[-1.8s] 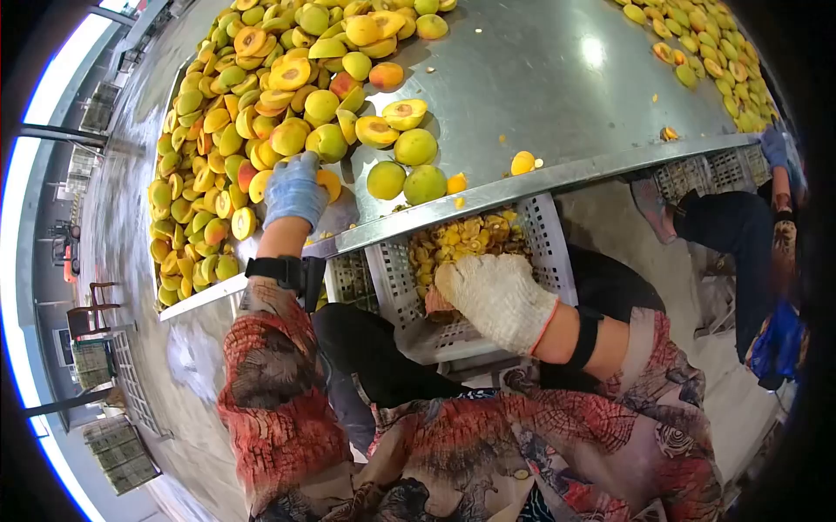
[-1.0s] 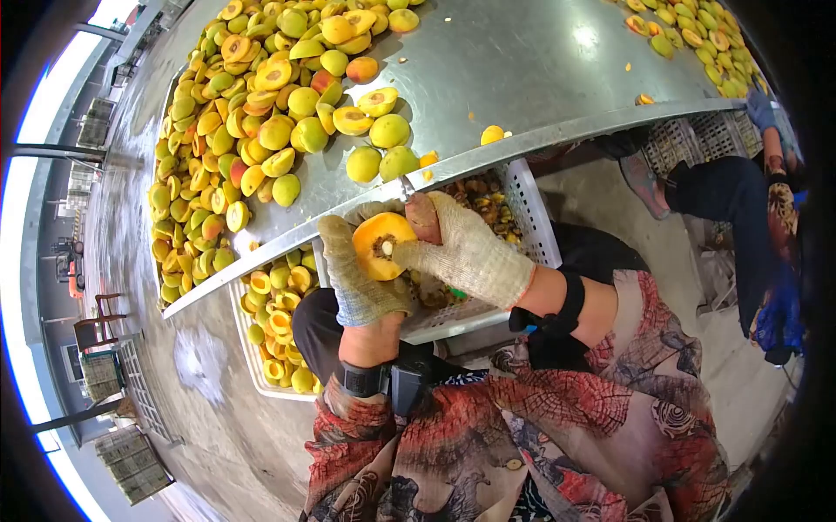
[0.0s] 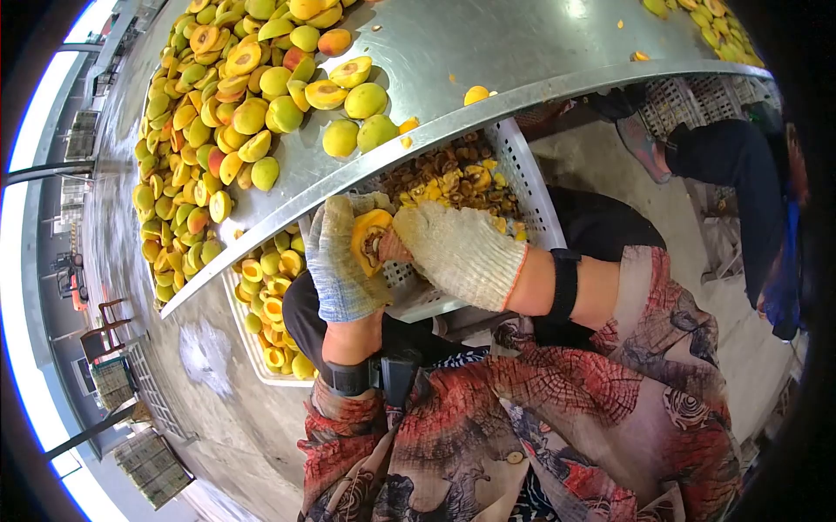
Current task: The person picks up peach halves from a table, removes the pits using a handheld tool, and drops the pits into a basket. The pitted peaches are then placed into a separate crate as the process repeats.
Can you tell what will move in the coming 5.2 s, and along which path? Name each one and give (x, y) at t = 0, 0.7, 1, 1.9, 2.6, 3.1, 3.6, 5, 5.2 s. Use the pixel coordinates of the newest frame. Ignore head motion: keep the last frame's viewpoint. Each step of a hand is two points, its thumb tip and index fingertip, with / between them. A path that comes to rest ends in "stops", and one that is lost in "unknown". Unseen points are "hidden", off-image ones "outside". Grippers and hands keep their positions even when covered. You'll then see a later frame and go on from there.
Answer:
pitting tool with green handle: (393, 245) (390, 249) (390, 256) (384, 269) (377, 275) (408, 251) (397, 250) (372, 230) (370, 237)
orange-fleshed peach half: (371, 240) (374, 225) (384, 226) hidden (357, 239) hidden hidden hidden hidden
green peach half: (265, 174) (265, 174) (265, 174) (265, 174) (265, 174) (265, 174) (264, 165) (349, 217) (357, 220)
left hand: (334, 204)/(350, 196) (345, 209)/(369, 196) (374, 211)/(385, 202) (378, 229)/(383, 224) (328, 221)/(355, 209) (231, 275)/(233, 265) (277, 162)/(252, 162) (306, 210)/(335, 181) (317, 212)/(343, 186)
right hand: (399, 248)/(412, 232) (396, 279)/(384, 249) (392, 289)/(388, 264) (385, 296)/(387, 279) (384, 315)/(384, 295) (419, 244)/(421, 241) (422, 242)/(418, 231) (380, 239)/(378, 222) (375, 248)/(376, 235)

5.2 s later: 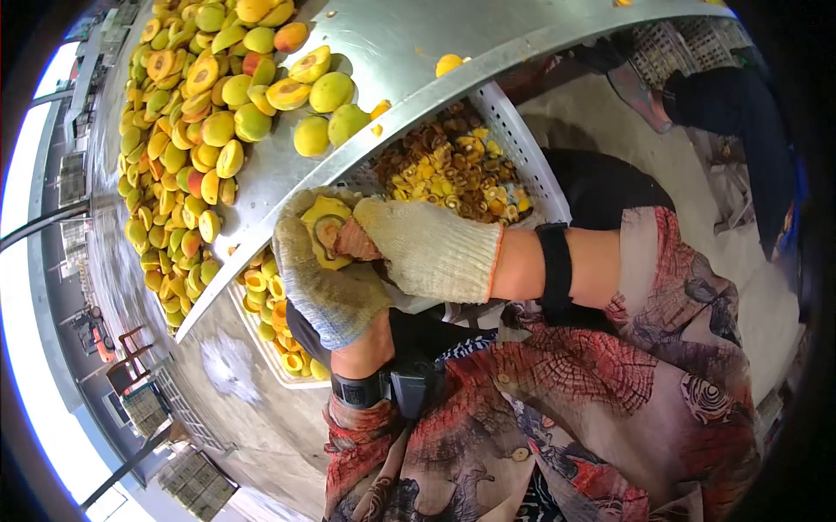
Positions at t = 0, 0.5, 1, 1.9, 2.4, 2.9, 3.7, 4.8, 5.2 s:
pitting tool with green handle: (353, 240) (363, 258) (373, 274) (402, 248) (388, 255) (345, 225) (360, 234) (368, 271) (374, 280)
green peach half: (329, 231) (343, 231) (359, 237) hidden hidden hidden hidden hidden hidden
yellow peach half: (218, 128) (218, 128) (218, 128) (218, 128) (218, 128) (245, 173) (318, 241) (341, 238) (357, 247)
left hand: (284, 231)/(309, 196) (306, 233)/(330, 208) (337, 239)/(349, 217) (225, 287)/(220, 275) (225, 157)/(208, 161) (239, 172)/(236, 152) (270, 240)/(294, 204) (305, 242)/(327, 212) (332, 247)/(348, 223)
right hand: (359, 252)/(360, 237) (378, 280)/(371, 252) (378, 317)/(379, 293) (415, 246)/(418, 239) (408, 249)/(407, 237) (349, 259)/(354, 228) (372, 251)/(375, 225) (378, 307)/(350, 273) (393, 317)/(374, 288)

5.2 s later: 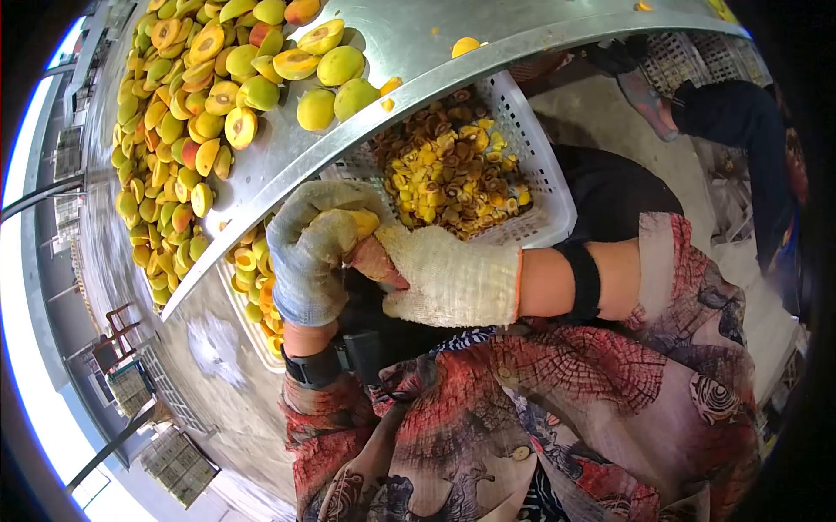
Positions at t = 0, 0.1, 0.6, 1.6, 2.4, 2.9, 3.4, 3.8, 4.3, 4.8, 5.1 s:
pitting tool with green handle: (375, 261) (377, 269) (378, 285) (397, 223) (404, 187) (359, 172) (355, 194) (361, 205) (359, 231) (366, 242) (372, 250)
yellow peach half: (361, 223) (362, 230) (346, 234) (244, 301) hidden hidden hidden hidden hidden hidden hidden
yellow-green peach half: (316, 110) (316, 110) (316, 110) (316, 110) (321, 106) (282, 158) (312, 190) (321, 196) (328, 208) (345, 209) (360, 211)
left hand: (334, 221)/(352, 197) (348, 225)/(364, 203) (329, 234)/(360, 204) (229, 282)/(229, 271) (329, 113)/(319, 88) (222, 152)/(268, 122) (254, 190)/(291, 149) (263, 201)/(297, 158) (274, 214)/(313, 176) (311, 207)/(333, 180) (345, 202)/(361, 189)
right hand: (393, 301)/(374, 270) (391, 310)/(373, 278) (382, 344)/(383, 331) (409, 221)/(411, 209) (426, 197)/(424, 187) (365, 215)/(368, 170) (373, 208)/(370, 184) (363, 214)/(372, 192) (356, 252)/(351, 227) (379, 269)/(372, 239) (387, 284)/(377, 260)

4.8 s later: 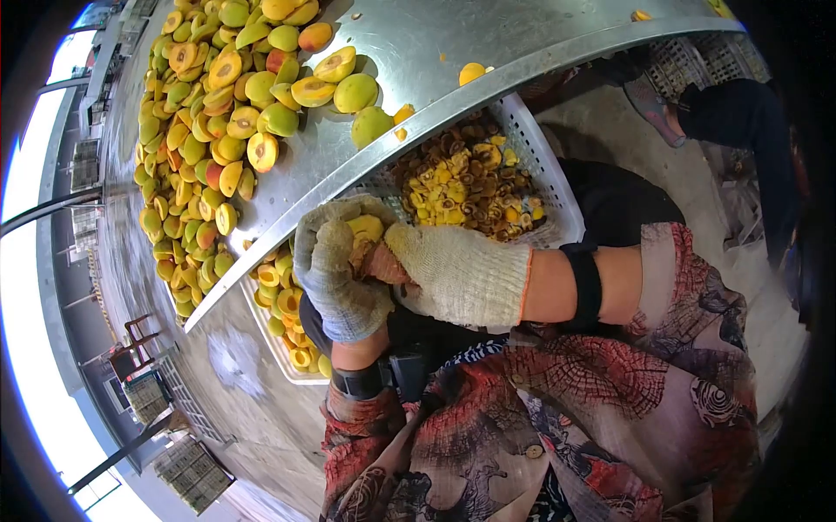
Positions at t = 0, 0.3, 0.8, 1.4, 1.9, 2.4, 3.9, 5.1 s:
pitting tool with green handle: (384, 262) (390, 270) (394, 286) (429, 234) (432, 233) (413, 225) (398, 259) (394, 286)
yellow-green peach half: (364, 235) (377, 237) (356, 242) (272, 302) hidden hidden hidden hidden
green peach half: (372, 128) (372, 128) (372, 128) (372, 128) (378, 121) (316, 137) (372, 231) (369, 247)
left hand: (334, 234)/(353, 208) (364, 229)/(378, 215) (311, 236)/(360, 208) (254, 277)/(246, 264) (390, 117)/(364, 105) (294, 117)/(310, 106) (325, 226)/(357, 205) (350, 226)/(372, 218)
right hand: (396, 287)/(390, 260) (404, 300)/(394, 278) (401, 351)/(405, 332) (442, 241)/(440, 230) (446, 239)/(448, 228) (436, 241)/(421, 228) (388, 279)/(363, 255) (399, 325)/(394, 302)

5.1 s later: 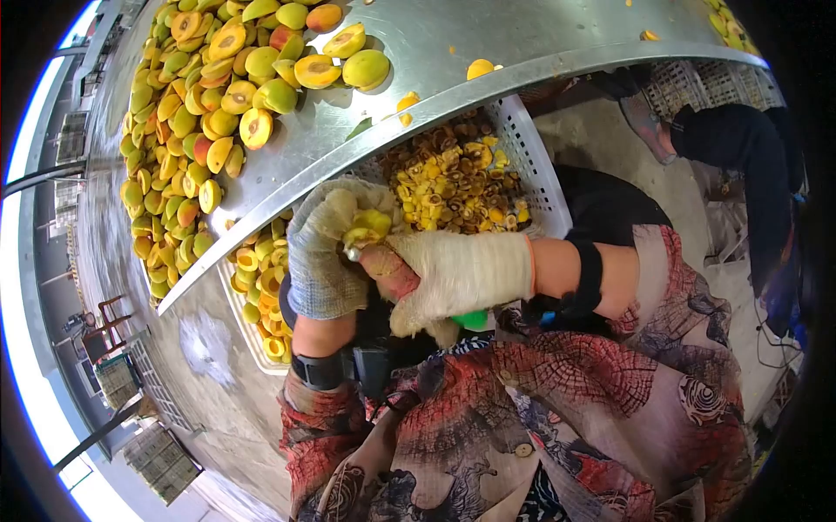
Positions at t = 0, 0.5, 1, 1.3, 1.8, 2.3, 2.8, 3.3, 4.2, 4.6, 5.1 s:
pitting tool with green handle: (389, 271) (411, 246) (427, 231) (421, 211) (377, 189) (378, 217) (386, 247) (385, 262) (375, 261) (355, 248) (387, 235)
yellow-green peach half: (366, 69) (366, 69) (372, 63) (351, 73) (343, 186) (352, 205) (366, 218) (363, 219) (347, 226) (329, 233) hidden
left hand: (352, 204)/(373, 199) (245, 247)/(231, 235) (377, 87)/(365, 51) (357, 76)/(352, 61) (273, 171)/(330, 147) (299, 191)/(345, 162) (330, 206)/(356, 187) (355, 227)/(366, 198) (308, 222)/(350, 196) (295, 219)/(314, 201) (229, 279)/(224, 268)
right hand: (393, 313)/(388, 289) (430, 244)/(427, 237) (447, 232)/(442, 226) (450, 217)/(443, 203) (389, 214)/(382, 185) (377, 225)/(382, 209) (397, 288)/(383, 258) (394, 299)/(393, 275) (390, 304)/(384, 283) (376, 243)/(381, 226) (401, 228)/(408, 215)

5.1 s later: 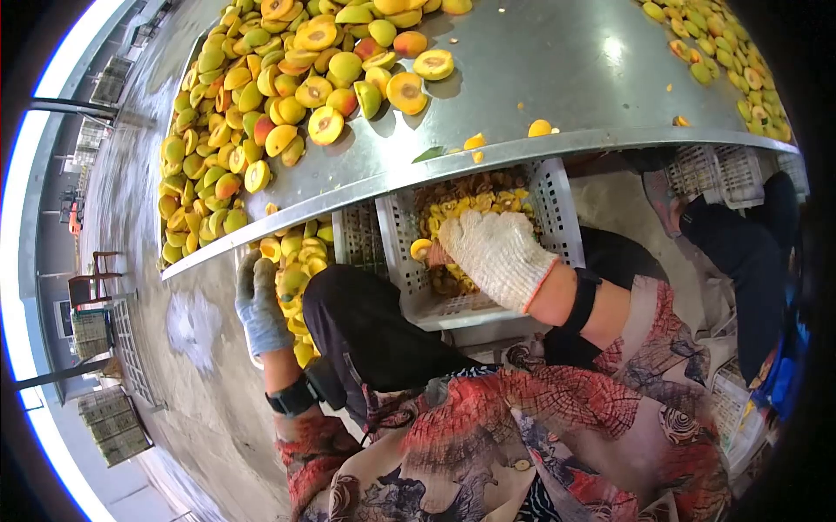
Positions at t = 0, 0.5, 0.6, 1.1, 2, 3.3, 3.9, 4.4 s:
pitting tool with green handle: (439, 253) (447, 248) (443, 247) (455, 239) (443, 241) (424, 280) (398, 279) (430, 282)
yellow peach half with red blush: (325, 125) (326, 122) (327, 121) (396, 203) (430, 235) (424, 259) (446, 265) (441, 255)
left hand: (270, 258)/(264, 246) (331, 128)/(310, 110) (338, 127)/(316, 109) (403, 211)/(410, 165) (381, 207)/(415, 197) (423, 246)/(427, 244) (433, 235)/(441, 243) (444, 217)/(443, 241)
right hand: (453, 249)/(462, 240) (460, 244)/(470, 239) (461, 243)/(470, 237) (474, 239)/(480, 233) (457, 263)/(462, 236) (437, 308)/(416, 291) (393, 322)/(385, 295) (445, 319)/(436, 294)

